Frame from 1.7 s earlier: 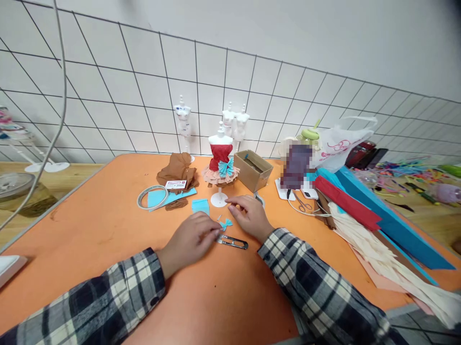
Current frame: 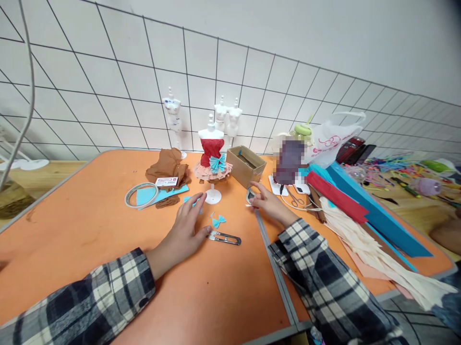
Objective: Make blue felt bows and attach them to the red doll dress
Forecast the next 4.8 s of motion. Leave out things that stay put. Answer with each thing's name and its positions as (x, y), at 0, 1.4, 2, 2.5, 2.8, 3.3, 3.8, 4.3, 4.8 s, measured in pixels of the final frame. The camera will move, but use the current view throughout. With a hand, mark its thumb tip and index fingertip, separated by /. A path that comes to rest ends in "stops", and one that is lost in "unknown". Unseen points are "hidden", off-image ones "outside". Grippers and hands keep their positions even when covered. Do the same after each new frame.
thin white tape strip: (250, 205) (266, 209) stops
left hand: (209, 225)/(207, 194) (207, 216)/(212, 225) (208, 220)/(213, 229) (207, 220)/(212, 230) (206, 222)/(213, 232) (201, 217)/(210, 225) (203, 216)/(210, 224) (201, 214)/(209, 220) (213, 221)/(215, 232)
right hand: (249, 202)/(249, 182) (224, 225)/(208, 217) (223, 229)/(209, 223) (223, 229)/(208, 223) (223, 229)/(207, 225) (222, 228)/(204, 219) (221, 230)/(204, 220) (221, 232)/(203, 216) (213, 224)/(229, 188)

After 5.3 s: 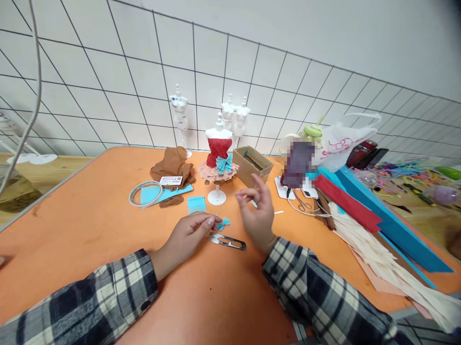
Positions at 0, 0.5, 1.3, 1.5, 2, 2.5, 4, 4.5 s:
small blue felt bow: (223, 223) (223, 223) (223, 223) (223, 223) (217, 230) (216, 228) (218, 220) (218, 223)
left hand: (215, 220)/(220, 226) (218, 221)/(221, 231) (201, 207)/(207, 218) (204, 207)/(209, 216) (220, 225)/(217, 227) (218, 225)/(217, 228) (214, 219)/(214, 225) (214, 221)/(213, 223)
right hand: (240, 196)/(254, 172) (265, 163)/(269, 145) (228, 213)/(221, 197) (224, 223)/(216, 200) (217, 227)/(218, 196) (220, 225)/(220, 196) (220, 222)/(229, 191) (219, 224)/(225, 193)

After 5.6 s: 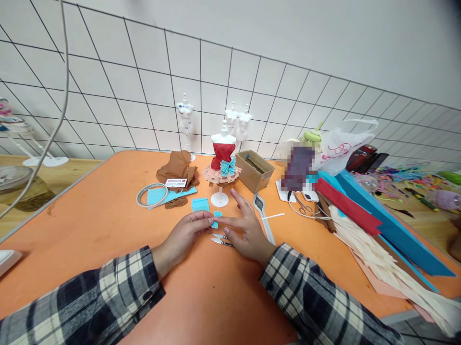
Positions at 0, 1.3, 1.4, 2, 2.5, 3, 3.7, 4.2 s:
small blue felt bow: (216, 219) (216, 220) (215, 220) (216, 222) (217, 226) (219, 232) (222, 230) (221, 226)
left hand: (216, 220)/(216, 221) (217, 220)/(216, 220) (216, 219)/(217, 220) (217, 220)/(218, 222) (217, 224)/(217, 229) (219, 228)/(219, 233) (222, 228)/(223, 230) (227, 233)/(223, 227)
right hand: (226, 228)/(215, 219) (231, 226)/(216, 219) (232, 226)/(216, 220) (230, 228)/(216, 223) (232, 227)/(218, 226) (237, 225)/(224, 229) (224, 225)/(229, 227) (226, 223)/(229, 225)

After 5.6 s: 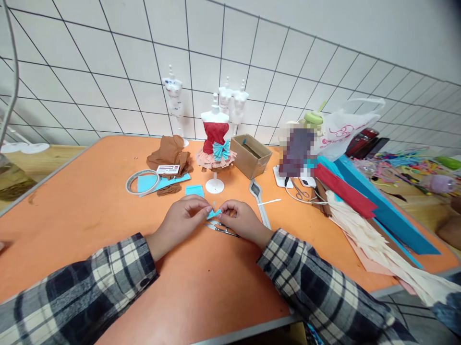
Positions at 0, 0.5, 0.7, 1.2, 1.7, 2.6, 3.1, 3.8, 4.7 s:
small blue felt bow: (214, 214) (213, 208) (214, 212) (211, 207) stops
left hand: (212, 207)/(212, 213) (215, 210)/(212, 213) (215, 213)/(212, 217) (212, 210)/(211, 212) (212, 207)/(210, 208) (212, 206)/(209, 199) (216, 212)/(214, 213) (215, 212)/(213, 217) (214, 208)/(212, 210)
right hand: (218, 215)/(221, 217) (218, 210)/(219, 211) (219, 210)/(220, 212) (215, 208)/(217, 204) (217, 204)/(220, 205) (217, 206)/(219, 207) (219, 208)/(219, 209) (214, 213)/(217, 211) (216, 208)/(219, 210)

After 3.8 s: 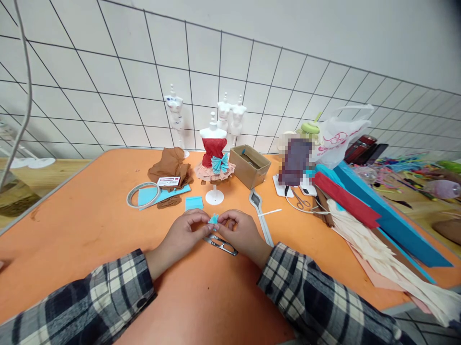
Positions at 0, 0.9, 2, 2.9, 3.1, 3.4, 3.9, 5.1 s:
small blue felt bow: (213, 220) (213, 218) (213, 223) (214, 215) (215, 214) (228, 181) (221, 161) (224, 164)
left hand: (215, 225)/(213, 230) (214, 221)/(213, 223) (219, 228)/(217, 232) (212, 218)/(212, 223) (214, 219)/(215, 225) (209, 205)/(206, 196) (219, 189)/(218, 186) (221, 191)/(222, 191)
right hand: (214, 226)/(217, 224) (216, 221)/(219, 222) (220, 221)/(220, 224) (217, 219)/(221, 217) (220, 214)/(223, 214) (231, 179)/(234, 181) (224, 157)/(228, 156) (224, 157)/(229, 158)

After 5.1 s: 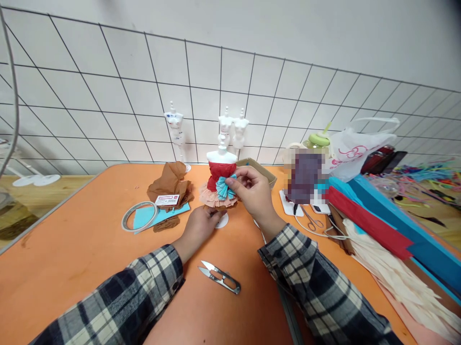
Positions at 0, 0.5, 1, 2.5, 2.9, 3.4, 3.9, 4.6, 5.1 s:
metal thread snips: (222, 278) (222, 278) (222, 278) (224, 248) (243, 230) (239, 245) (248, 227) (246, 236) (248, 241)
folded blue felt strip: (190, 239) (190, 239) (190, 239) (190, 239) (192, 233) (187, 242) (207, 262) (224, 266) (224, 269)
left hand: (224, 210)/(225, 209) (223, 211)/(224, 208) (222, 211)/(219, 216) (186, 221)/(196, 205) (186, 222)/(190, 218) (188, 226)/(191, 216) (207, 237)/(201, 244) (215, 250)/(221, 246) unknown
right hand: (225, 179)/(231, 179) (224, 183)/(232, 172) (254, 178)/(251, 171) (231, 248)/(229, 247) (239, 240)/(236, 229) (243, 246)/(225, 231) (241, 231)/(239, 229) (228, 246)/(234, 244) (235, 241)/(238, 244)

